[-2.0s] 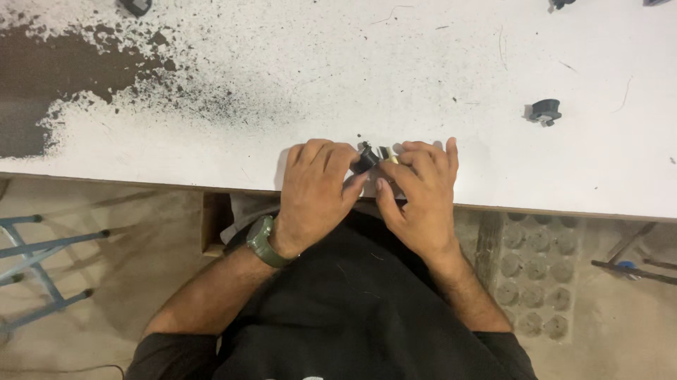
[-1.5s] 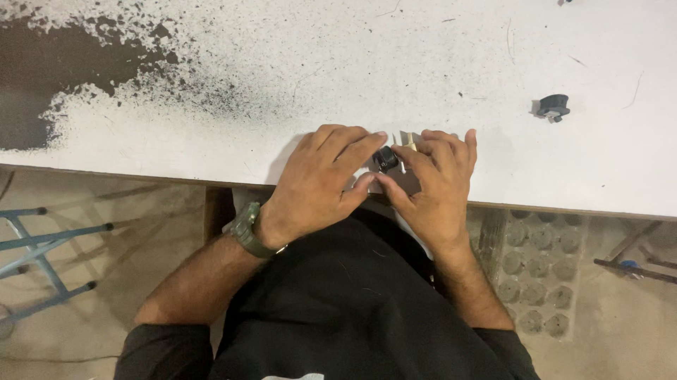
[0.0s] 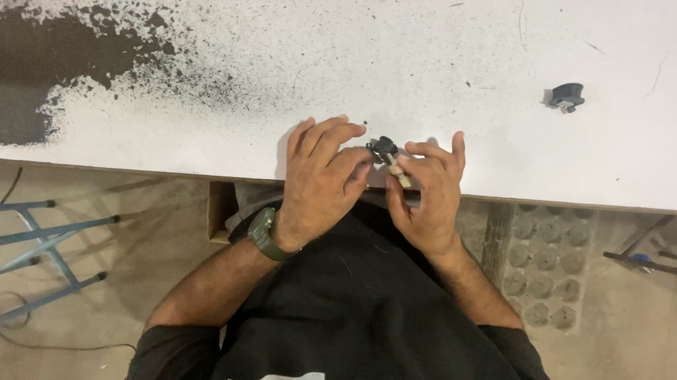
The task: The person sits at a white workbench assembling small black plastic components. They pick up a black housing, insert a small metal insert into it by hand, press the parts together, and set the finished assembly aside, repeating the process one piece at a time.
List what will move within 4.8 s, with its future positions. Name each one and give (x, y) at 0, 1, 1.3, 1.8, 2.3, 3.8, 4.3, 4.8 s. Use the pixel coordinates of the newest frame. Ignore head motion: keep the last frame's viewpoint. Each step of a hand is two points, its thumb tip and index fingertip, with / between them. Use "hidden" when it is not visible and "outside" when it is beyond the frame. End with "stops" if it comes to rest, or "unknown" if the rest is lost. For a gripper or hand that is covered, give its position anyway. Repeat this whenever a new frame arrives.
small blade with tape-wrapped handle: (398, 171) (396, 172) (386, 163) (411, 129) (406, 141) (466, 132) (470, 124) (409, 138)
black plastic housing: (382, 150) (384, 148) (381, 148) (384, 145) (386, 157) (455, 116) hidden hidden
black plastic housing: outside outside outside outside outside hidden outside (397, 162)
left hand: (365, 166)/(365, 158) (369, 164)/(366, 157) (363, 168)/(365, 159) (362, 153)/(377, 117) (365, 163)/(367, 157) (386, 173)/(387, 156) outside (376, 182)/(375, 156)
right hand: (393, 175)/(398, 161) (393, 173)/(395, 170) (393, 168)/(388, 169) (392, 163)/(401, 140) (383, 172)/(393, 150) (469, 131)/(473, 119) (465, 139)/(466, 134) (390, 179)/(391, 145)

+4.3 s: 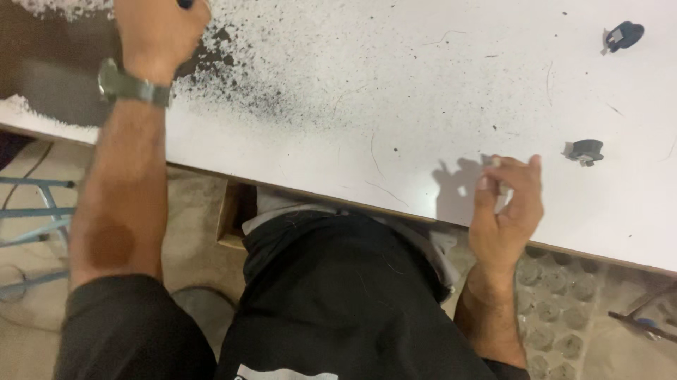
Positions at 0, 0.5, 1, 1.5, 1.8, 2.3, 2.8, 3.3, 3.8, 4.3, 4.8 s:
small blade with tape-wrapped handle: (494, 164) (435, 169) (443, 164) (438, 172) (447, 172) (423, 213) (420, 213) (420, 212) (422, 215) (421, 214) (409, 203)
black plastic housing: (186, 3) (421, 185) (423, 181) (424, 183) (420, 182) (418, 182) (418, 182) (415, 183) (413, 183) (415, 182) (409, 181)
left hand: (214, 14)/outside (399, 206)/(402, 181) (406, 197)/(409, 163) (392, 205)/(394, 194) (398, 216)/(391, 190) (398, 196)/(398, 187) (400, 200)/(402, 192) (393, 193)/(390, 186) (395, 198)/(393, 185) (403, 198)/(403, 192) (393, 192)/(392, 188)
right hand: (488, 177)/(489, 172) (412, 205)/(417, 173) (411, 205)/(426, 170) (409, 199)/(427, 181) (419, 199)/(430, 183) (414, 207)/(421, 203) (412, 206)/(416, 200) (413, 205)/(417, 201) (415, 206)/(418, 203) (412, 204)/(418, 201) (411, 208)/(415, 208)

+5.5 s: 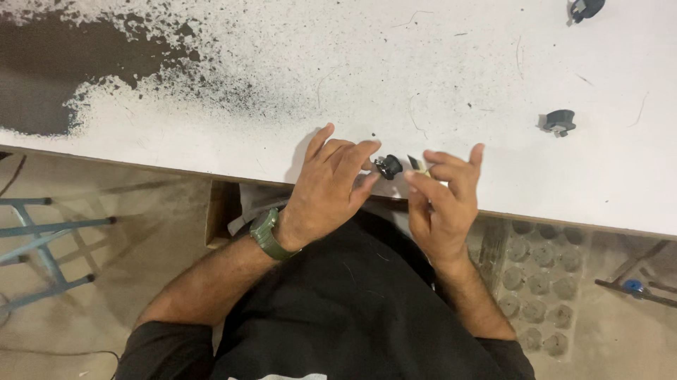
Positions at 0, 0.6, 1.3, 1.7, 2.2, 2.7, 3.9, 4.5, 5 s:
small blade with tape-wrapped handle: (419, 167) (411, 158) (419, 167) (406, 198) (498, 130) (396, 166) (426, 148) hidden hidden
black plastic housing: (388, 166) (387, 168) (394, 167) (397, 170) (614, 58) hidden hidden hidden hidden
black plastic housing: hidden hidden hidden hidden hidden outside (249, 101) (236, 134) (242, 161)
left hand: (373, 178)/(373, 151) (368, 181)/(370, 170) (377, 175)/(368, 171) (382, 182)/(373, 175) (318, 164)/(320, 145) outside (267, 128)/(265, 113) (241, 153)/(223, 121) (245, 173)/(229, 149)
right hand: (402, 179)/(403, 171) (384, 182)/(399, 166) (403, 183)/(408, 174) (400, 192)/(402, 184) (493, 129)/(498, 126) (391, 174)/(397, 160) (415, 170)/(420, 154) (423, 160)/(423, 144) unknown

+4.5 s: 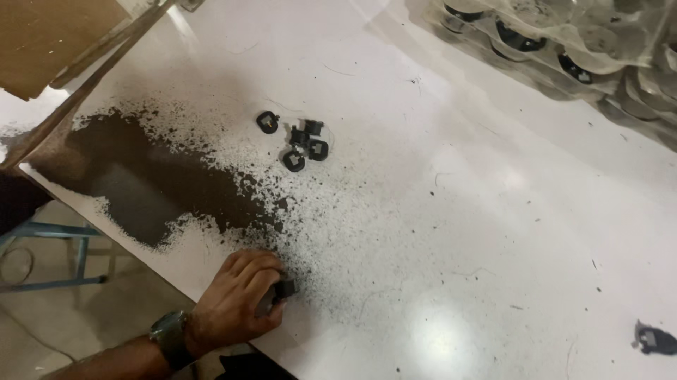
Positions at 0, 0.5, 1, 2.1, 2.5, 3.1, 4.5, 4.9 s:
small blade with tape-wrapped handle: hidden hidden hidden (398, 362) (409, 365) (430, 352) outside outside
black plastic housing: (280, 289) (274, 304) (281, 293) (370, 375) (383, 368) (401, 365) (384, 372) (381, 370)
left hand: (276, 306)/(275, 277) (271, 315)/(269, 289) (275, 311)/(273, 281) outside/(375, 375) outside outside/(374, 367) outside (366, 379)/(365, 372)

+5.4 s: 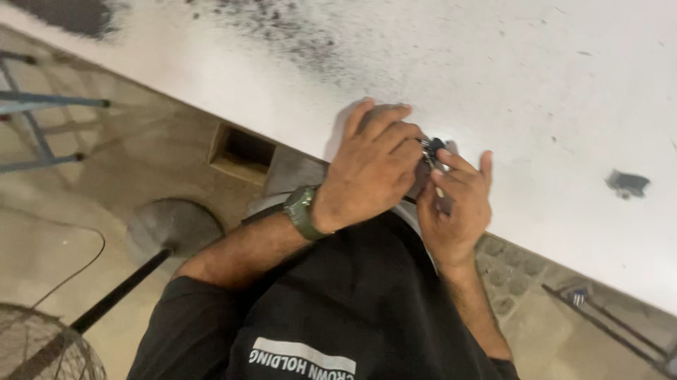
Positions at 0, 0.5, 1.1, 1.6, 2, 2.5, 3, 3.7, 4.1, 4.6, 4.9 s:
small blade with tape-wrapped handle: (437, 186) (459, 185) (464, 185) (496, 169) (485, 152) (455, 140) (456, 151) (456, 151) (456, 151) (455, 183) (443, 201)
black plastic housing: (433, 150) (451, 145) (453, 148) (446, 148) (435, 152) (430, 151) (435, 162) (432, 162) (434, 165) (448, 168) (446, 171)
left hand: (413, 162)/(416, 152) (430, 164)/(435, 149) (443, 169)/(438, 154) (433, 164)/(437, 151) (427, 155)/(427, 139) (412, 165)/(446, 119) (413, 165)/(421, 158) (408, 162)/(414, 159) (422, 160)/(427, 152) (425, 173)/(422, 167) (427, 178)/(427, 172)
right hand: (434, 177)/(435, 176) (455, 172)/(458, 177) (454, 191)/(477, 188) (484, 182)/(488, 178) (466, 172)/(478, 154) (421, 169)/(442, 146) (423, 176)/(444, 160) (422, 174)/(444, 160) (423, 175)/(444, 161) (439, 191)/(453, 188) (435, 194)/(450, 189)

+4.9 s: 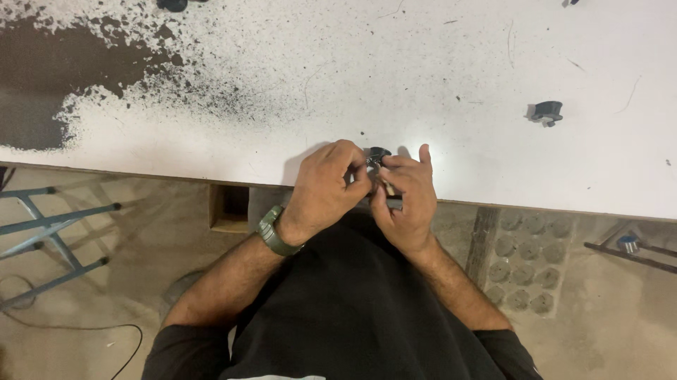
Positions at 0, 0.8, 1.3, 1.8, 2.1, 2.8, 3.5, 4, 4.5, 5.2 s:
small blade with tape-wrapped handle: (386, 186) (415, 145) (418, 158) (393, 148) (408, 150) (400, 193) stops
black plastic housing: (171, 4) (171, 4) (205, 42) (379, 165) (383, 164) stops
left hand: (362, 170)/(358, 164) (244, 126)/(231, 95) (229, 51)/(221, 36) (368, 180)/(373, 161) (374, 183)/(371, 174) (372, 183)/(373, 180) (378, 183)/(376, 179) (373, 177)/(370, 174) (381, 181)/(377, 176) (373, 175)/(369, 173)
right hand: (381, 182)/(384, 172) (406, 156)/(410, 148) (411, 162)/(417, 155) (380, 180)/(386, 154) (390, 182)/(402, 163) (392, 190)/(395, 184) stops

